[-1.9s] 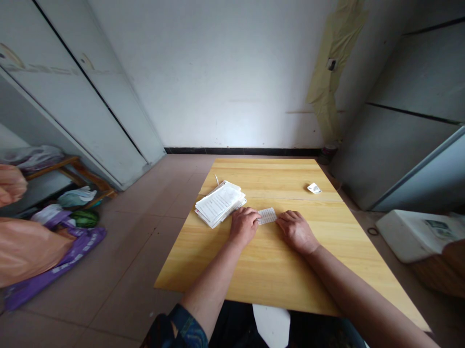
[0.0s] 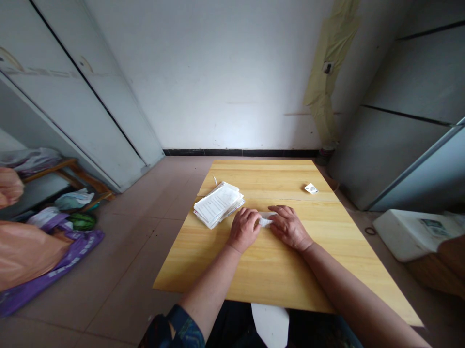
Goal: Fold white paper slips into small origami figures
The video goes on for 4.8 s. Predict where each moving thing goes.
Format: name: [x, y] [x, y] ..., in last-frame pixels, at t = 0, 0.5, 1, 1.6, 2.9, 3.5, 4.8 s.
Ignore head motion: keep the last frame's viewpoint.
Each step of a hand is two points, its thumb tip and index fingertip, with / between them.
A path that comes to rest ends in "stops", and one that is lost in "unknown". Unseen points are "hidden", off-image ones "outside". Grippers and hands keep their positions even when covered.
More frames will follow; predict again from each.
left hand: [257, 223]/[262, 220] [260, 225]/[267, 225] [262, 227]/[264, 229] [260, 223]/[262, 226] [260, 230]/[264, 233] [260, 233]/[266, 234] [254, 230]/[263, 233]
right hand: [273, 224]/[267, 219] [275, 223]/[271, 223] [272, 229]/[274, 232] [273, 221]/[276, 229] [273, 247]/[266, 234] [276, 251]/[271, 244] [274, 226]/[275, 230]

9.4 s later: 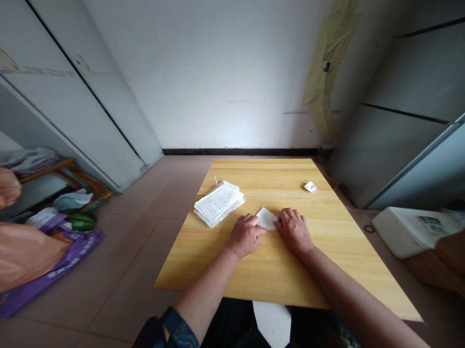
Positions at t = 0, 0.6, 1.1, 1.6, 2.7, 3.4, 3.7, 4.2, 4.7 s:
left hand: [257, 233]/[266, 233] [257, 232]/[265, 235] [257, 232]/[267, 233] [265, 236]/[267, 235] [258, 237]/[269, 225] [270, 234]/[271, 235] [267, 231]/[270, 233] [262, 225]/[261, 232] [259, 225]/[262, 231]
right hand: [277, 222]/[279, 221] [277, 228]/[271, 222] [284, 234]/[278, 230] [286, 230]/[280, 225] [279, 223]/[268, 218] [282, 224]/[272, 219] [282, 228]/[273, 229] [275, 229]/[275, 229] [278, 228]/[275, 228]

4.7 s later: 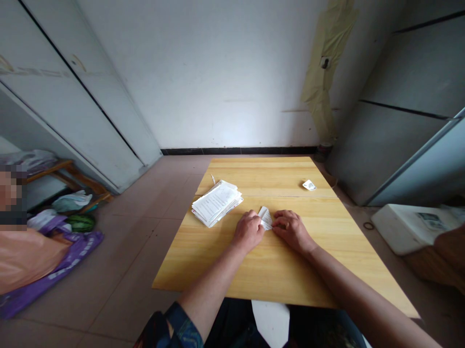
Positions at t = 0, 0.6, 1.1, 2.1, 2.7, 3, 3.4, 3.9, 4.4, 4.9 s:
left hand: [257, 224]/[259, 230] [257, 224]/[258, 230] [257, 224]/[259, 227] [258, 225]/[265, 219] [256, 225]/[264, 224] [262, 228]/[263, 227] [262, 228]/[263, 224] [256, 220]/[262, 217] [260, 218]/[260, 222] [268, 244]/[274, 235]

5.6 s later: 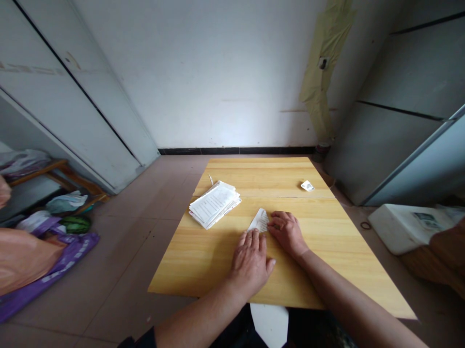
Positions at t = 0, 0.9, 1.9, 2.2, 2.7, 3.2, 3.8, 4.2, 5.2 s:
left hand: [273, 260]/[265, 237] [279, 253]/[268, 229] [265, 252]/[266, 238] [259, 255]/[264, 241] [257, 251]/[263, 242] [262, 252]/[265, 240] stops
right hand: [270, 226]/[267, 227] [272, 225]/[269, 226] [269, 235]/[261, 235] [271, 220]/[265, 217] [268, 226]/[260, 217] [266, 224]/[261, 219] [262, 224]/[258, 220] [263, 222]/[258, 220] [261, 221]/[259, 221]

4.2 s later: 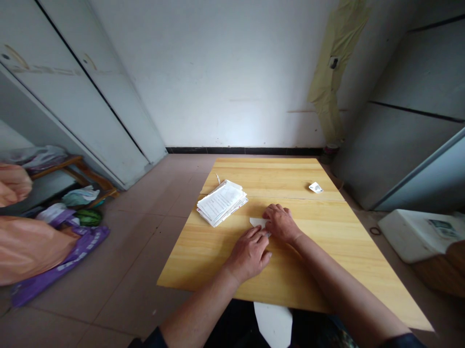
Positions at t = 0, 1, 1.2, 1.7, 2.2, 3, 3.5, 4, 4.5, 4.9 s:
white printed paper slip: [261, 223] [263, 228] [264, 229] [267, 231] [268, 230] [263, 222] [263, 215] stops
left hand: [268, 252]/[272, 241] [268, 252]/[270, 246] [268, 252]/[271, 248] [268, 252]/[271, 247] [265, 248]/[271, 245] [261, 233]/[262, 236] [258, 226]/[263, 227] stops
right hand: [271, 222]/[265, 220] [268, 221]/[266, 221] [268, 223]/[265, 222] [265, 221]/[263, 221] [269, 220]/[267, 223] [270, 222]/[269, 220] [269, 217]/[268, 214] [270, 217]/[267, 213] stops

